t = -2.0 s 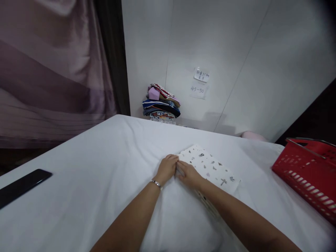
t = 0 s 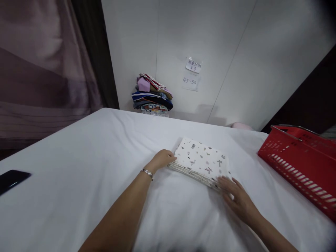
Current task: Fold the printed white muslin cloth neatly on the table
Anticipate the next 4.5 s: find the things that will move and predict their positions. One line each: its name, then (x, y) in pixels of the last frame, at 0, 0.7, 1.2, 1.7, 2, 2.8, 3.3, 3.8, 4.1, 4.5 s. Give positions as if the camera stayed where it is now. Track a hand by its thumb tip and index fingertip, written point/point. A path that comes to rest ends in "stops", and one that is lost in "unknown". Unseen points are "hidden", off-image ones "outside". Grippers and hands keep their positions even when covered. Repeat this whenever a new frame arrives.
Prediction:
folded printed white muslin cloth: (200, 164) (200, 163) (198, 164) (200, 163) (201, 159) (202, 158) stops
left hand: (176, 158)/(173, 162) (175, 164)/(171, 162) (175, 163)/(171, 159) (176, 163)/(172, 156) (178, 166)/(174, 156) (184, 161)/(184, 153) (187, 166)/(186, 168) stops
right hand: (223, 193)/(217, 180) (179, 145)/(181, 139) (190, 148)/(191, 140) (220, 158)/(227, 152) (219, 152)/(225, 144) (233, 173)/(230, 172) (233, 176)/(229, 176) (234, 176)/(231, 178) (235, 180)/(232, 182) (233, 183)/(230, 182)

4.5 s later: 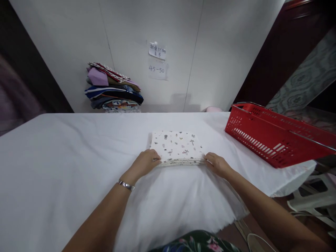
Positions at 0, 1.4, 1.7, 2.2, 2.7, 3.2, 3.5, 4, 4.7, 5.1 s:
left hand: (162, 161)/(161, 162) (168, 150)/(165, 145) (165, 146)/(160, 139) (168, 141)/(161, 135) (166, 140)/(159, 134) (155, 138)/(150, 141) (154, 141)/(148, 144) (154, 149)/(146, 147) (154, 158)/(149, 155) (154, 157)/(148, 154)
right hand: (206, 162)/(204, 161) (186, 151)/(184, 142) (184, 141)/(187, 135) (184, 142)/(187, 136) (184, 142)/(187, 136) (194, 146)/(197, 139) (193, 147)/(195, 137) (181, 143)/(180, 135) (147, 145)/(147, 138) (173, 136)/(174, 130)

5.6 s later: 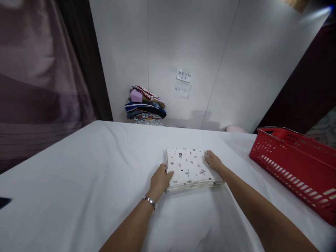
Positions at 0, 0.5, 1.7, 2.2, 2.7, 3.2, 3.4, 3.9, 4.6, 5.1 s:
folded printed white muslin cloth: (192, 168) (192, 169) (193, 169) (194, 169) (193, 167) (194, 169) (194, 169) (196, 169) (195, 168) (203, 167)
left hand: (172, 172)/(167, 168) (172, 172)/(167, 167) (180, 192)/(183, 178) (170, 193)/(182, 181) (195, 195)/(200, 179) (198, 183)/(206, 170) (195, 183)/(203, 170) (171, 185)/(182, 174) (169, 185)/(181, 174) (171, 166)/(175, 148)
right hand: (205, 156)/(206, 151) (215, 171)/(218, 168) (221, 176)/(221, 173) (222, 176)/(221, 170) (224, 171)/(221, 166) (224, 166)/(221, 162) (224, 167)/(221, 163) (228, 178)/(221, 173) (229, 188)/(220, 175) (238, 173)/(234, 162)

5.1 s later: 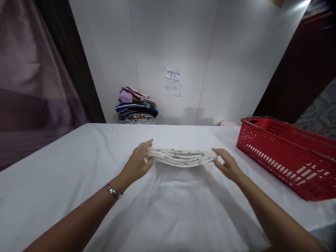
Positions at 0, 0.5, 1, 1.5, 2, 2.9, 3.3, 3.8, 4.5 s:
folded printed white muslin cloth: (182, 156) (175, 174) (175, 176) (174, 177) stops
left hand: (151, 157)/(154, 141) (149, 146)/(146, 137) (150, 152)/(151, 145) (167, 164)/(164, 154) (153, 155)/(152, 151) (152, 152)/(151, 152) (154, 152)/(154, 148) (163, 163)/(158, 153) (141, 165)/(143, 170)
right hand: (215, 160)/(212, 150) (200, 147)/(199, 146) (194, 152)/(193, 153) (180, 162)/(181, 153) (181, 162)/(182, 153) (181, 162)/(181, 153) (181, 162)/(181, 154) (176, 160)/(177, 151) (169, 168)/(170, 159)

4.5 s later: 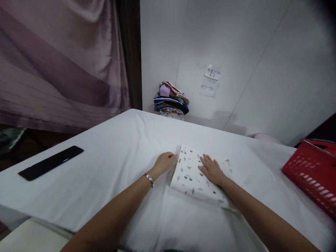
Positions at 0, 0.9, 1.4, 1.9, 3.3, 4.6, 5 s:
left hand: (176, 155)/(175, 160) (180, 167)/(175, 169) (180, 167)/(176, 171) (179, 166)/(176, 172) (177, 164)/(176, 171) (187, 159)/(181, 165) (189, 158)/(181, 162)
right hand: (199, 166)/(199, 157) (183, 153)/(177, 153) (183, 153)/(178, 154) (182, 152)/(178, 154) (183, 157)/(179, 149) (224, 161)/(225, 164) (227, 161)/(229, 159)

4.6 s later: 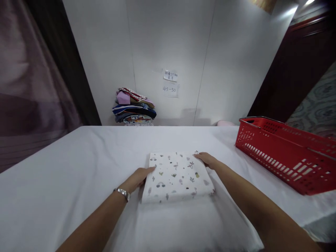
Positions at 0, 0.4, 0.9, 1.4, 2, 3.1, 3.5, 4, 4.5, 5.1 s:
folded printed white muslin cloth: (176, 176) (177, 175) (165, 158) (164, 160) (165, 158) (166, 163) (165, 161) (181, 165) (192, 167) (192, 163)
left hand: (157, 167)/(153, 176) (158, 166)/(152, 173) (148, 145)/(140, 146) (166, 161)/(166, 159) (187, 170)/(185, 169) (148, 176)/(147, 163) (133, 177)/(145, 163) (164, 198)/(173, 188) (166, 185)/(172, 184) (164, 166)/(170, 164)
right hand: (193, 156)/(195, 158) (195, 155)/(198, 152) (190, 148)/(194, 144) (189, 160)/(193, 155) (189, 168)/(191, 156) (183, 174)/(178, 170) (184, 182)/(173, 174) (212, 163)/(203, 159) (202, 175)/(197, 173) (186, 183)/(184, 182)

